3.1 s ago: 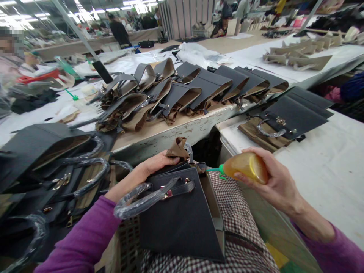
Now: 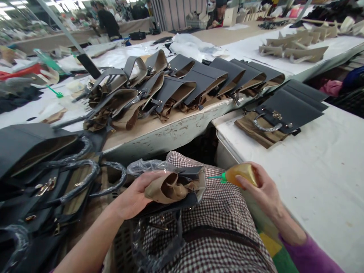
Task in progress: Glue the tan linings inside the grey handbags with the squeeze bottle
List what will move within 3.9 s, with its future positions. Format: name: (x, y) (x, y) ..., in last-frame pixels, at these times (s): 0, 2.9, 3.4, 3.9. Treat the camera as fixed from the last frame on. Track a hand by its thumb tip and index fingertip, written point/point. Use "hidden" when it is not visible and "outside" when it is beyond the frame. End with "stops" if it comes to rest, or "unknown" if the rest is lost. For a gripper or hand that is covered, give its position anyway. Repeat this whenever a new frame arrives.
amber squeeze bottle with green nozzle: (241, 176) (227, 180) stops
grey handbag with tan lining: (173, 191) (171, 205) (172, 206) hidden
left hand: (167, 186)/(174, 184) (161, 219)/(165, 221) (158, 220)/(165, 215) unknown
right hand: (237, 176)/(244, 166) (223, 179)/(227, 172) (222, 177)/(224, 175) (223, 177)/(224, 175)

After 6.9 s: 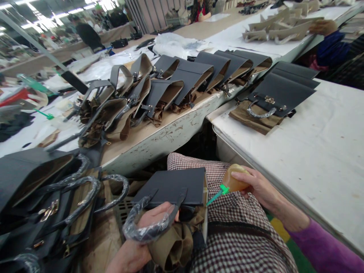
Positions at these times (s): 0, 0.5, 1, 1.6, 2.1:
amber squeeze bottle with green nozzle: (235, 179) (285, 185) (325, 195) (239, 221) (227, 181)
grey handbag with tan lining: (175, 209) (176, 169) (180, 161) (177, 229) (178, 207)
left hand: (168, 217)/(172, 221) (159, 148)/(162, 146) (151, 155)/(161, 149) (166, 204)/(173, 196) (166, 217)/(173, 205)
right hand: (232, 173)/(228, 175) (292, 178)/(271, 174) (326, 186)/(300, 184) (252, 204)/(235, 201) (227, 170)/(220, 170)

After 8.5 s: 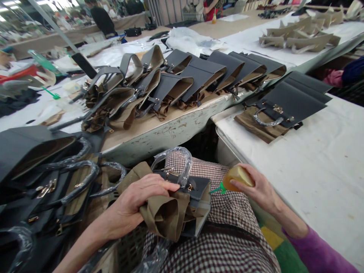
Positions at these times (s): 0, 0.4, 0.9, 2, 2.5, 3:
amber squeeze bottle with green nozzle: (237, 179) (240, 179) hidden (240, 194) (243, 196) (245, 206)
grey handbag with tan lining: (177, 203) (178, 203) (177, 204) (176, 222) stops
left hand: (162, 203)/(174, 200) (163, 203)/(172, 202) (160, 206)/(167, 209) (163, 235)/(171, 237) stops

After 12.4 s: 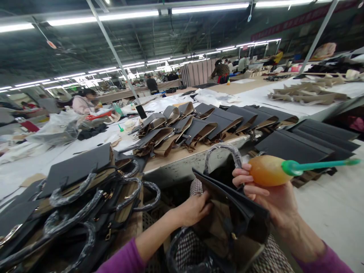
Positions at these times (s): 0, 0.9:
left hand: (213, 208)/(214, 204) (210, 219)/(212, 217)
right hand: (263, 170)/(252, 166) (273, 170)/(257, 171)

